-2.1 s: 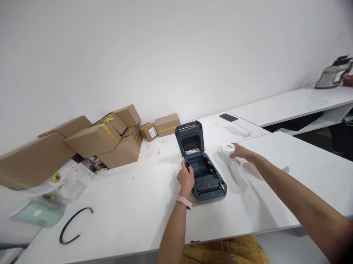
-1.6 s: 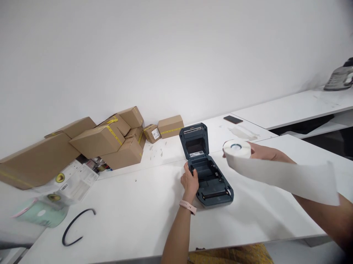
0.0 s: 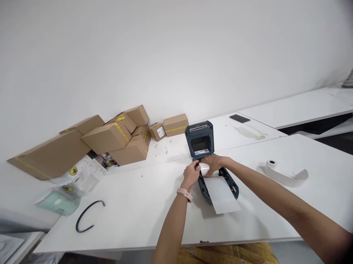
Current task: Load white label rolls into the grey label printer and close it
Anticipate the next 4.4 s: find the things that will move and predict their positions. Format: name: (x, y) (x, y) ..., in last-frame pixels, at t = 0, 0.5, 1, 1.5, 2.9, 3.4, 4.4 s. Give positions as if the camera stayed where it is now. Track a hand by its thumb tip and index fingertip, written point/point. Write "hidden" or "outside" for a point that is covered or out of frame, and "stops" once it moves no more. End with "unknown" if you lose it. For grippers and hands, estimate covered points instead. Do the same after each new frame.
grey label printer: (213, 181) (214, 182) (214, 180) (214, 179) (215, 174) (214, 175) (218, 176)
right hand: (208, 178)/(200, 165) (210, 178)/(200, 165) (217, 148)/(215, 147) (202, 117)/(199, 122) (233, 178)/(233, 171) (232, 179)/(230, 172) (228, 205)/(225, 220)

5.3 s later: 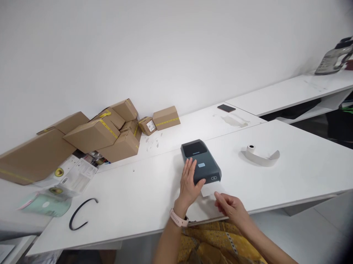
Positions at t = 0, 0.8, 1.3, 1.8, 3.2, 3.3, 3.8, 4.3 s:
left hand: (203, 179)/(197, 161) (192, 174)/(183, 166) (194, 173)/(183, 165) (200, 177)/(184, 166) (185, 159)/(181, 154) (185, 156)/(180, 152) (187, 155)/(184, 155) (185, 156)/(183, 156)
right hand: (215, 192)/(219, 208) (202, 160)/(209, 149) (204, 158)/(209, 149) (218, 164)/(214, 155) (189, 108)/(192, 116) (188, 106)/(191, 115) (199, 160)/(190, 150) (198, 162)/(191, 154)

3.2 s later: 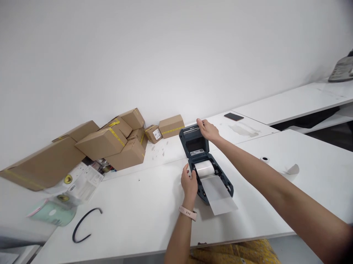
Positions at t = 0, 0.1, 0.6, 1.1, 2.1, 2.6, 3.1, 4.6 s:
large white label roll: (205, 169) (205, 169) (203, 169) (202, 169) (253, 148) (238, 158) stops
small white label roll: (265, 160) (265, 160) (265, 160) (265, 160) (265, 160) (265, 160) (265, 160) (201, 168)
right hand: (197, 119)/(199, 126) (196, 117)/(198, 125) (207, 173)/(198, 161) (206, 174)/(198, 165) (252, 156)/(243, 140) (243, 166)/(237, 152) (268, 150)/(264, 150) (200, 170)/(198, 167)

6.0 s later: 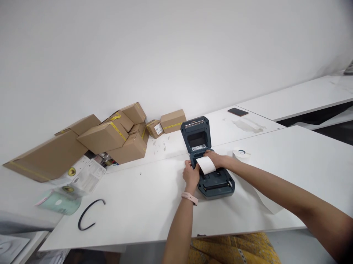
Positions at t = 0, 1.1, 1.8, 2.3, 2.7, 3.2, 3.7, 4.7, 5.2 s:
left hand: (197, 164)/(193, 163) (197, 164)/(192, 159) (212, 185)/(216, 186) (216, 195)/(221, 194) (215, 204)/(221, 195) (214, 199)/(220, 197) (214, 200)/(222, 200) stops
right hand: (209, 167)/(207, 164) (206, 167)/(205, 164) (219, 185)/(213, 184) (226, 197)/(218, 193) (230, 206)/(220, 196) (228, 201)/(219, 198) (230, 156)/(227, 144) (226, 182)/(218, 171) (227, 187)/(219, 176)

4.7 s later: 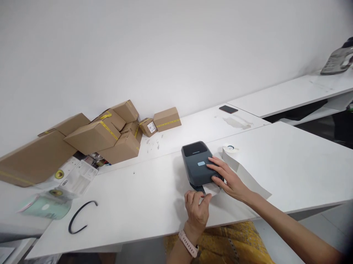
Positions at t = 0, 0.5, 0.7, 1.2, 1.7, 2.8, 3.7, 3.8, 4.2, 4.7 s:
left hand: (204, 195)/(211, 195) (202, 195)/(210, 195) (203, 197)/(209, 195) (195, 174)/(187, 167) unknown
right hand: (214, 177)/(207, 166) (216, 181)/(208, 171) (218, 178)/(211, 174) (214, 170)/(214, 163) (214, 172)/(217, 161) (205, 178)/(201, 170) (206, 139)/(203, 134) (204, 136)/(201, 130) (196, 125)/(193, 119) (201, 143)/(197, 139)

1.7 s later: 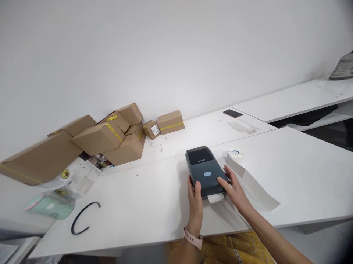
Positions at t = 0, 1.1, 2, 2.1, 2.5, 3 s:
right hand: (220, 177)/(222, 166) (210, 184)/(206, 175) (212, 144)/(208, 138) (209, 140)/(206, 135) (201, 129)/(198, 123) (206, 147)/(201, 143)

